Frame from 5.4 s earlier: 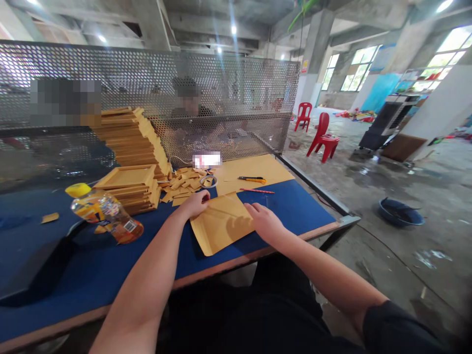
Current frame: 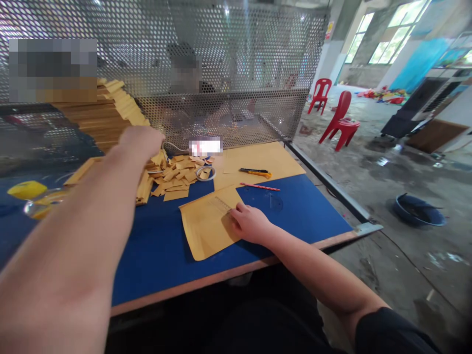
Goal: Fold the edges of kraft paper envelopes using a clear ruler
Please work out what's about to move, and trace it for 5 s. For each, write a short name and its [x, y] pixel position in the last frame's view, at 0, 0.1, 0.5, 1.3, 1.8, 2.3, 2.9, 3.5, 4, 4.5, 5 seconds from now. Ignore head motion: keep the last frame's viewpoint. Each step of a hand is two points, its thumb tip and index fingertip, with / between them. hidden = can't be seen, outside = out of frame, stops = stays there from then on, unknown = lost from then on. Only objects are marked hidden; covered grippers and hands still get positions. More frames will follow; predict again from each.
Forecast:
kraft paper envelope: [211, 222] [211, 222] [215, 227] [218, 233] [211, 243] [210, 243] stops
clear ruler: [227, 208] [227, 208] [229, 214] [234, 227] [231, 247] [237, 232] stops
small clear protractor: [274, 202] [274, 202] [274, 202] hidden hidden hidden [274, 196] [242, 188] [241, 192] stops
right hand: [235, 222]/[233, 219] [235, 223]/[234, 219] [236, 228]/[236, 225] [236, 190]/[229, 191] [238, 197]/[232, 198] [251, 185]/[247, 188] [271, 209]/[271, 194] [243, 195]/[240, 188] stops

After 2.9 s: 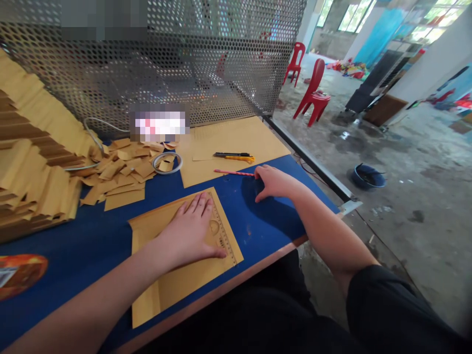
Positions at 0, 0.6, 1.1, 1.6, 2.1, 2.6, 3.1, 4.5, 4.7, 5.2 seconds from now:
small clear protractor: [260, 187] [219, 182] [219, 187] stops
right hand: [256, 200]/[255, 182] [221, 188]/[216, 180] [221, 182]/[213, 180] stops

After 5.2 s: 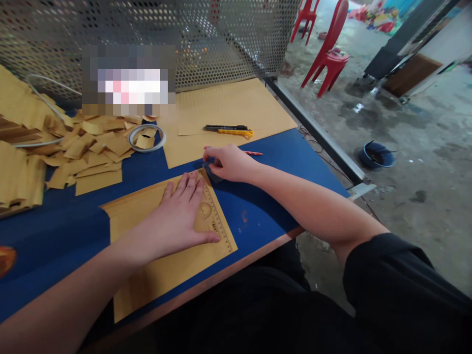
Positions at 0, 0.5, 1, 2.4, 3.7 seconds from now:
left hand: [218, 232]/[201, 179] [216, 237]/[199, 179] [218, 237]/[201, 179] [220, 237]/[200, 179] [224, 240]/[208, 176]
right hand: [214, 165]/[204, 164] [214, 165]/[205, 163] [214, 165]/[205, 163] [215, 165]/[205, 161] [204, 163]/[200, 164]

